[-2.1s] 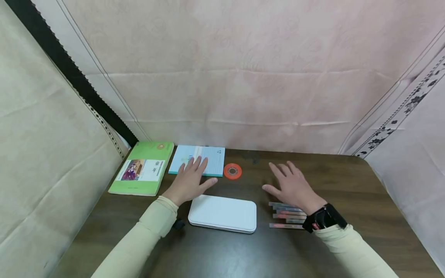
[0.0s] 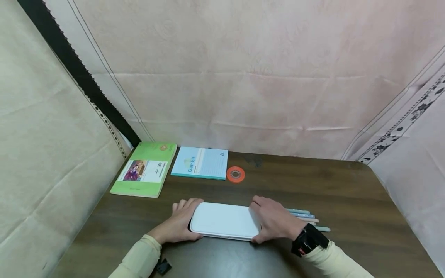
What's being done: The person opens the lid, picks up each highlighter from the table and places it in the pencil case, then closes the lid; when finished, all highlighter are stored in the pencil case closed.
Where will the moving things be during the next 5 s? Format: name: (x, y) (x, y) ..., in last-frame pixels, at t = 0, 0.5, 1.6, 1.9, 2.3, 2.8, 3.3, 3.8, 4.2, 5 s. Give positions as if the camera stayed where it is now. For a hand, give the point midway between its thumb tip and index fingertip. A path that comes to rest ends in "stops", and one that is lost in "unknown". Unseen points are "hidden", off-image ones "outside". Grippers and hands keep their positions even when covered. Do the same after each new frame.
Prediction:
white pencil case: (225, 221) (225, 220) (227, 211) stops
green highlighter: (298, 211) (298, 211) (298, 211) (298, 211) (298, 211) (291, 213) (290, 212) (289, 211) (287, 203) (238, 213)
right hand: (248, 224) (250, 218) (254, 185) (266, 187) (302, 198) (304, 208) (302, 210) (302, 210) (302, 204) (250, 212)

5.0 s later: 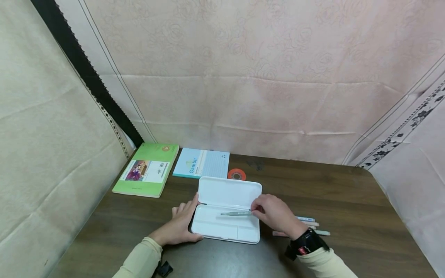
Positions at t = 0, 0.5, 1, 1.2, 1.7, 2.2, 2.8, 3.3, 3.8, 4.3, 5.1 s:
blue highlighter: (304, 219) (304, 219) (304, 219) (304, 219) (304, 219) (304, 219) (293, 216) (293, 216) (292, 215) (282, 207) (231, 211)
right hand: (251, 213) (245, 215) (246, 214) (247, 211) (278, 200) (303, 203) (306, 216) (305, 218) (305, 217) (296, 208) (244, 212)

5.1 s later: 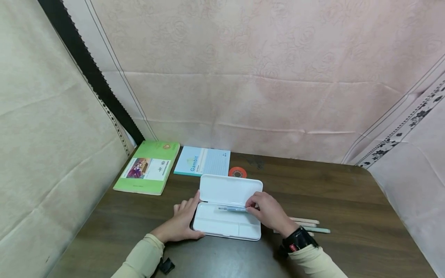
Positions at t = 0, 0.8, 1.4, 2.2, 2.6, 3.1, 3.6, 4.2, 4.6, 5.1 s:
blue highlighter: (233, 208) (234, 217) stops
peach highlighter: (303, 220) (303, 220) (303, 220) (303, 220) (299, 218) (298, 219) (296, 214) (253, 208) (236, 212) (235, 214)
right hand: (245, 210) (244, 214) (246, 209) (306, 205) (311, 219) (311, 220) (309, 215) (268, 209) (248, 213) (247, 212)

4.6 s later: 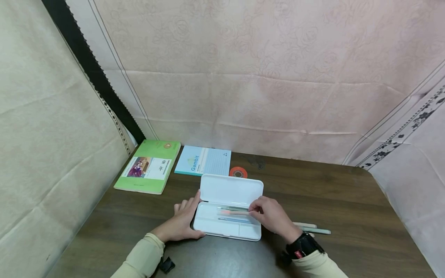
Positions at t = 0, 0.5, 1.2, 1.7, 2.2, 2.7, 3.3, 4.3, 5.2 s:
green highlighter: (316, 230) (316, 230) (316, 230) (316, 230) (311, 229) (311, 229) (310, 224) (258, 206) (246, 208)
right hand: (248, 214) (248, 212) (270, 207) (309, 214) (325, 233) (325, 234) (323, 228) (269, 208) (259, 211)

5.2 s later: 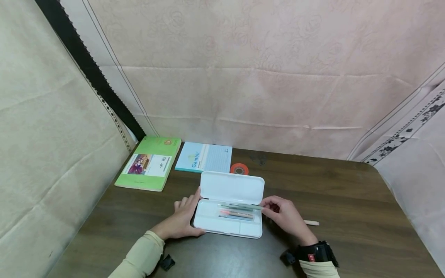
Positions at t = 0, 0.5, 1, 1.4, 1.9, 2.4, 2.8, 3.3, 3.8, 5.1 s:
green highlighter: (247, 206) (240, 210) (236, 214) stops
peach highlighter: hidden hidden hidden hidden hidden hidden hidden hidden (299, 270) (229, 211)
right hand: (260, 209) (252, 212) (253, 210) (268, 204) (331, 268) (327, 275) (328, 271) (331, 275) (319, 270) (243, 214)

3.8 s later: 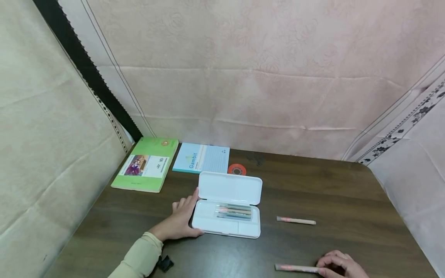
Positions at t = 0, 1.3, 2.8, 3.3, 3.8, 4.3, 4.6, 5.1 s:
pink highlighter: (296, 220) (296, 220) (296, 220) (293, 218) (293, 218) (283, 216) (260, 214) (218, 223)
peach highlighter: (298, 268) (227, 211) (216, 221) stops
right hand: (317, 268) (242, 214) (289, 206) (305, 218) (305, 222) (296, 220) (275, 219) (236, 227)

